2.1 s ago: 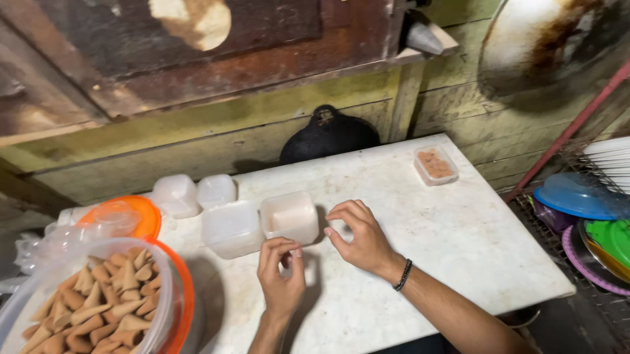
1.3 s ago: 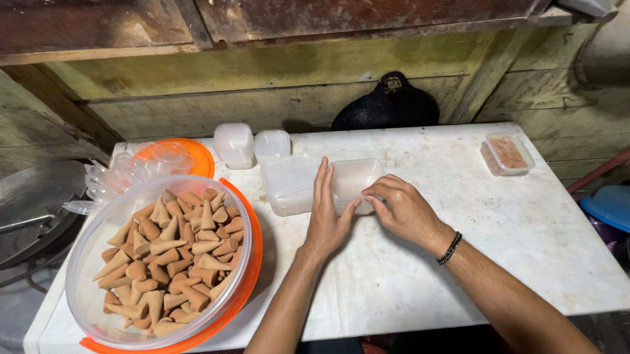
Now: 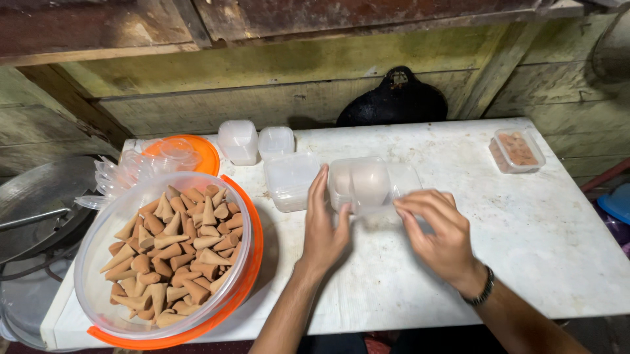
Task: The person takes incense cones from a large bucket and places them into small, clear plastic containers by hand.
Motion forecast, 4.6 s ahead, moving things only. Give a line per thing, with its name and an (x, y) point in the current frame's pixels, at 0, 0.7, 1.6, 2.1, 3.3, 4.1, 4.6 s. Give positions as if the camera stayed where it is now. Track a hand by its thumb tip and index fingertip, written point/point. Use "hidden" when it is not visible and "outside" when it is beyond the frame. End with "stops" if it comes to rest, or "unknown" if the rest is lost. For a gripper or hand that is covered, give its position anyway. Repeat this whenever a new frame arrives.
small clear plastic container: (386, 191) (381, 278) (336, 303) (336, 303) (336, 303) (369, 281) (371, 280)
brown incense cone: hidden hidden hidden hidden (299, 269) (356, 271) (356, 270)
left hand: (346, 205)/(325, 171) (349, 273)/(354, 257) (265, 329)/(263, 300) (126, 252)/(139, 234) (292, 271)/(278, 273) (363, 305)/(343, 243) (361, 305)/(344, 243)
right hand: (400, 211)/(393, 207) (388, 305)/(388, 300) (304, 283)/(295, 270) (182, 207)/(154, 199) (312, 270)/(311, 257) (359, 275)/(357, 272) (359, 272)/(358, 270)

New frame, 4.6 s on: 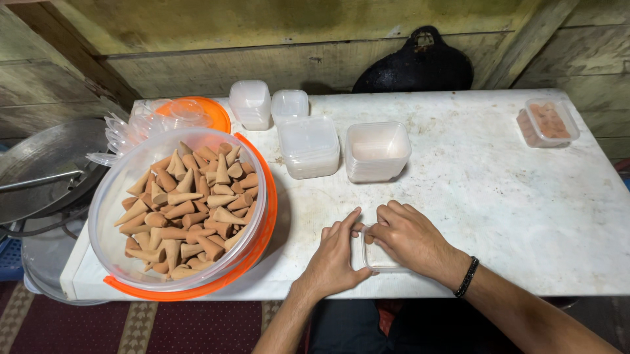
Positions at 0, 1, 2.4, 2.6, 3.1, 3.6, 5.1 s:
brown incense cone: hidden hidden hidden hidden hidden (211, 178) (380, 240)
left hand: (374, 272)/(359, 210) (376, 284)/(356, 210) (213, 227)/(192, 206) (226, 238)/(202, 207) (218, 239)/(206, 223) (209, 236)/(200, 221) (374, 279)/(361, 212)
right hand: (372, 240)/(371, 239) (376, 239)/(374, 233) (208, 171)/(186, 155) (206, 170)/(185, 154) (204, 175)/(185, 159) (216, 177)/(198, 153) (385, 241)/(389, 243)

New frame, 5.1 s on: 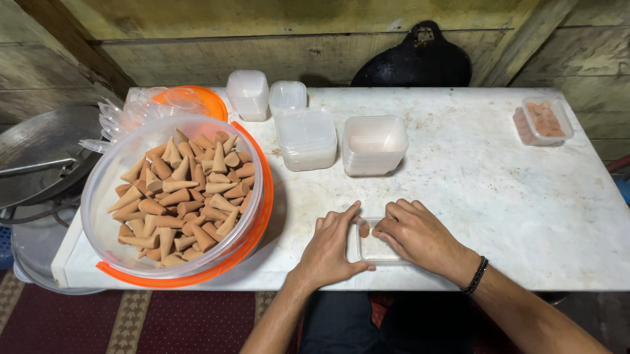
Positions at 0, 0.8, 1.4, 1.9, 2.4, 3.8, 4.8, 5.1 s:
brown incense cone: hidden hidden hidden hidden hidden (249, 134) (210, 148) (211, 145)
left hand: (370, 271)/(358, 204) (371, 267)/(358, 203) (370, 268)/(359, 204) (376, 278)/(356, 202) (269, 288)/(262, 255) (233, 177)/(224, 178) (147, 218)/(155, 206) (153, 212)/(159, 207)
right hand: (382, 233)/(385, 235) (381, 235)/(381, 233) (381, 230)/(382, 232) (384, 229)/(382, 225) (261, 189)/(255, 182) (259, 106)/(248, 91) (209, 166)/(198, 133) (209, 166)/(201, 131)

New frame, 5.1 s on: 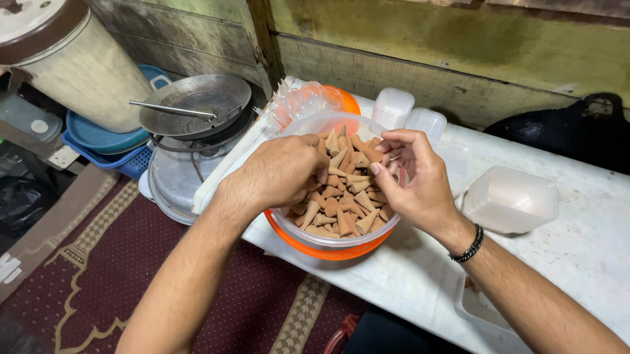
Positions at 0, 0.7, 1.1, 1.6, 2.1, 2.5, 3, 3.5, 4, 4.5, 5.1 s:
small clear plastic container: (490, 307) (490, 307) (490, 307) (490, 307) (490, 307) (490, 307) (497, 303) stops
brown incense cone: (385, 148) (548, 270) (512, 298) (490, 291) (492, 290) stops
brown incense cone: hidden (526, 306) (498, 289) (491, 292) (495, 294) (515, 297) (526, 302) (511, 297) (511, 297) (518, 297) hidden
left hand: (311, 185)/(316, 183) (511, 312)/(514, 301) (489, 292)/(495, 286) (482, 295)/(486, 288) (484, 298)/(487, 290) (495, 305)/(498, 276) (495, 330)/(497, 263) (488, 330)/(497, 268) (488, 332)/(496, 269) (488, 331)/(495, 268) (502, 341)/(498, 271)
right hand: (376, 164)/(385, 134) (541, 277)/(551, 262) (523, 307)/(515, 297) (500, 298)/(498, 293) (505, 300)/(502, 290) (511, 311)/(508, 308) (529, 309)/(525, 303) (512, 300)/(515, 302) (515, 301)/(515, 299) (537, 301)/(535, 293) (513, 294)/(519, 281)

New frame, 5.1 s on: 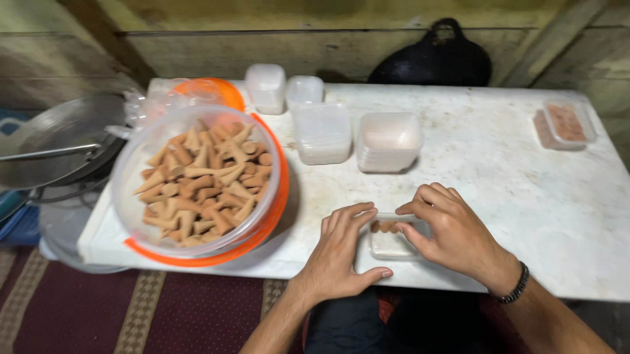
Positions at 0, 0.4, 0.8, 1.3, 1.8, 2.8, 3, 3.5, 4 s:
brown incense cone: hidden hidden hidden hidden hidden hidden hidden (313, 170) (402, 236)
brown incense cone: hidden hidden hidden hidden hidden hidden hidden (203, 221) (371, 224)
left hand: (391, 274)/(376, 213) (283, 276)/(272, 237) (155, 193)/(154, 183) (181, 194)/(180, 189) (173, 189)/(166, 180) (180, 208)/(191, 191) (185, 212)/(189, 192) (205, 224)/(209, 202) (373, 227)/(376, 212)
right hand: (397, 228)/(401, 214) (288, 203)/(278, 196) (201, 153)/(173, 144) (208, 163)/(183, 160) (196, 192)/(180, 171) (205, 159)/(192, 130) (207, 160)/(196, 129) (311, 177)/(319, 147) (409, 240)/(403, 230)

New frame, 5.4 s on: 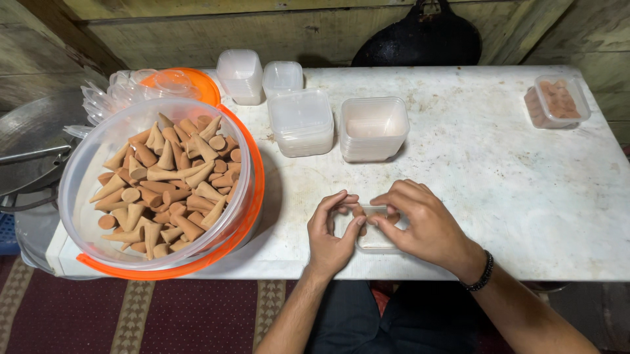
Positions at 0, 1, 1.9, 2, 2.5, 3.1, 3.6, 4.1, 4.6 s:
brown incense cone: (358, 211) (383, 221) (374, 231) (374, 231) (378, 231) (375, 230) stops
left hand: (363, 216)/(345, 192) (381, 266)/(347, 192) (377, 257)/(352, 193) (377, 257)/(352, 193) (378, 258)/(353, 192) (378, 258)/(353, 192) (376, 258)/(353, 193) (379, 267)/(353, 194) (306, 270)/(303, 237)
right hand: (375, 219)/(370, 207) (391, 224)/(389, 223) (379, 233)/(381, 231) (379, 233)/(379, 231) (380, 234)/(385, 232) (386, 234)/(386, 227) (378, 231)/(377, 229) (393, 227)/(387, 222) (328, 194)/(319, 184)

